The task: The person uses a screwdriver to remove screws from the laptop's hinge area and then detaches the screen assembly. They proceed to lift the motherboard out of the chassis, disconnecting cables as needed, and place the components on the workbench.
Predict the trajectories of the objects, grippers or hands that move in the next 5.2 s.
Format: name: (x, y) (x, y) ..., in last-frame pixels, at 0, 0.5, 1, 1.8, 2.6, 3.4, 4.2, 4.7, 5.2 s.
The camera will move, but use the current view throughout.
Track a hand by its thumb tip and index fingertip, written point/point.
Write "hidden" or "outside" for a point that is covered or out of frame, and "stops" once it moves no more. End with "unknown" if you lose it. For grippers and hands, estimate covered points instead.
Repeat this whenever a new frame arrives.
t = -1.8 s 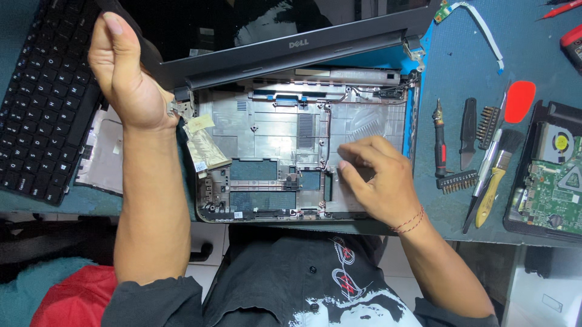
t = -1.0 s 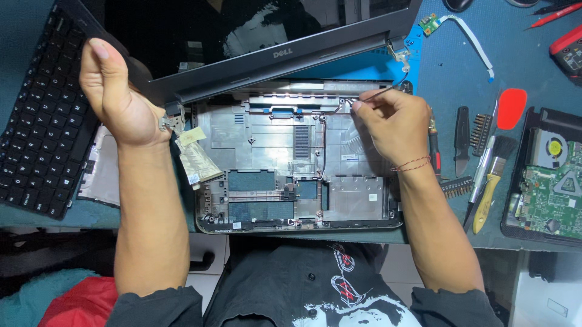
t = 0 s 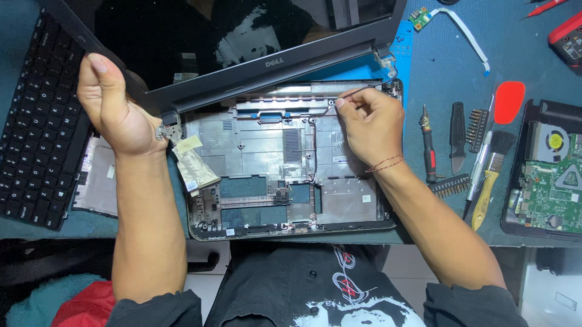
Dell laptop screen assembly: (238, 30) (237, 34) (235, 32) (237, 32) (238, 39) (240, 47) (236, 48) stops
thin black antenna cable: (336, 100) (334, 101) (331, 102) (316, 117) (325, 121) (314, 132) stops
left hand: (96, 59)/(113, 87) (95, 59)/(113, 88) (90, 60)/(107, 92) (95, 60)/(111, 92) (93, 62)/(113, 83) (92, 61)/(107, 93) (90, 62)/(104, 96) (85, 62)/(101, 94) (85, 63)/(100, 95)
right hand: (340, 101)/(339, 101) (341, 97)/(338, 99) (336, 105)/(339, 96) (313, 122)/(316, 125) (333, 121)/(333, 118) (318, 160)/(322, 167) (317, 181)/(319, 177) (317, 182)/(323, 183) (322, 190)/(322, 178)

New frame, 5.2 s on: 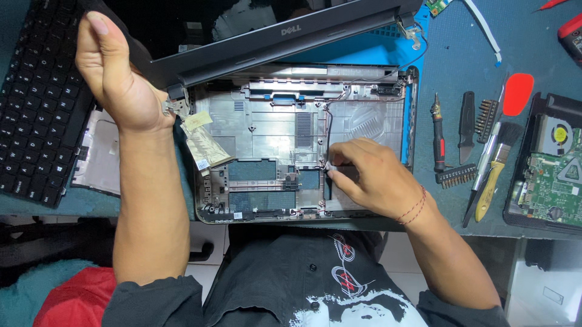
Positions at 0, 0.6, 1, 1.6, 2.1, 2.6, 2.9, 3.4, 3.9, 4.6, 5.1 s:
Dell laptop screen assembly: (255, 16) (255, 16) (255, 16) (273, 10) (282, 17) (276, 13) (266, 15) (274, 17) (285, 23) (288, 33) (295, 44)
thin black antenna cable: (329, 114) (331, 127) stops
left hand: (97, 20)/(111, 58) (96, 19)/(110, 56) (98, 19)/(113, 57) (122, 19)/(133, 61) (144, 48)/(160, 30) (145, 36)/(166, 25) (135, 57)/(147, 37) (143, 63)/(150, 54) (179, 78)/(183, 70) (142, 135)/(142, 128) (324, 224)/(309, 219)
right hand: (333, 172)/(334, 161) (327, 222)/(327, 200) (331, 226)/(335, 189) (327, 226)/(326, 179) (510, 67)/(541, 39) (418, 44)/(413, 27) (406, 60)/(400, 44) (403, 58)/(399, 42) (406, 44)/(402, 50) (410, 43)/(405, 34) (339, 182)/(334, 170)

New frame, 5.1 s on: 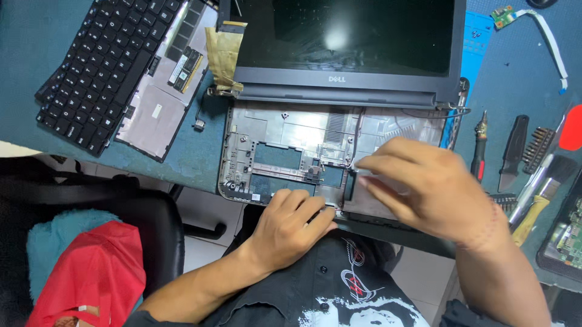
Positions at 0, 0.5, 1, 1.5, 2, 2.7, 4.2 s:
right hand: (363, 181)/(360, 168) (350, 167)/(355, 162) (351, 162)/(357, 164) (355, 162)/(357, 167) (356, 150)/(367, 165) (361, 156)/(369, 169) (361, 169)/(362, 176)

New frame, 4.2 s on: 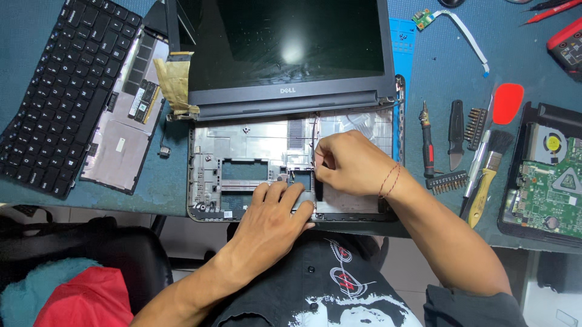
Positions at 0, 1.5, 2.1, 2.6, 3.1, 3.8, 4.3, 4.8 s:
Dell laptop screen assembly: (284, 42) (284, 42) (284, 42) (284, 42) (284, 42) (284, 42) (286, 31) (287, 30)
left hand: (311, 221)/(303, 208) (305, 223)/(298, 202) (311, 225)/(299, 207) (309, 170)/(312, 161) (317, 168)/(317, 164) (171, 127)/(186, 140) (186, 77)/(176, 52) (198, 74)/(188, 46)
right hand: (325, 168)/(327, 174) (320, 166)/(326, 172) (321, 164)/(330, 169) (323, 164)/(328, 170) (328, 166)/(327, 169) (438, 80)/(439, 86) (388, 57)/(395, 42) (390, 59)/(393, 45)

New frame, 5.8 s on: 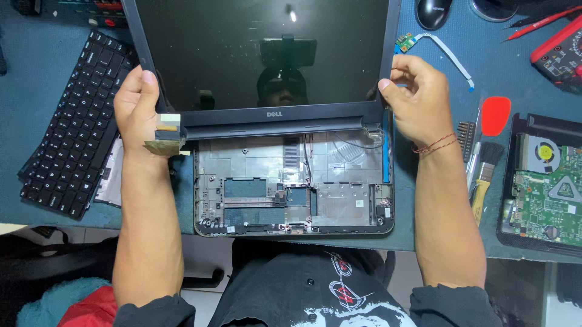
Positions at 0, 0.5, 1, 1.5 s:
Dell laptop screen assembly: (266, 50) (269, 40) (260, 26) (280, 26)
left hand: (149, 75)/(163, 57) (134, 68)/(141, 55) (123, 51)/(131, 75) (130, 49)/(131, 23)
right hand: (384, 83)/(382, 67) (392, 74)/(410, 54) (380, 59)/(397, 40) (393, 55)/(411, 41)

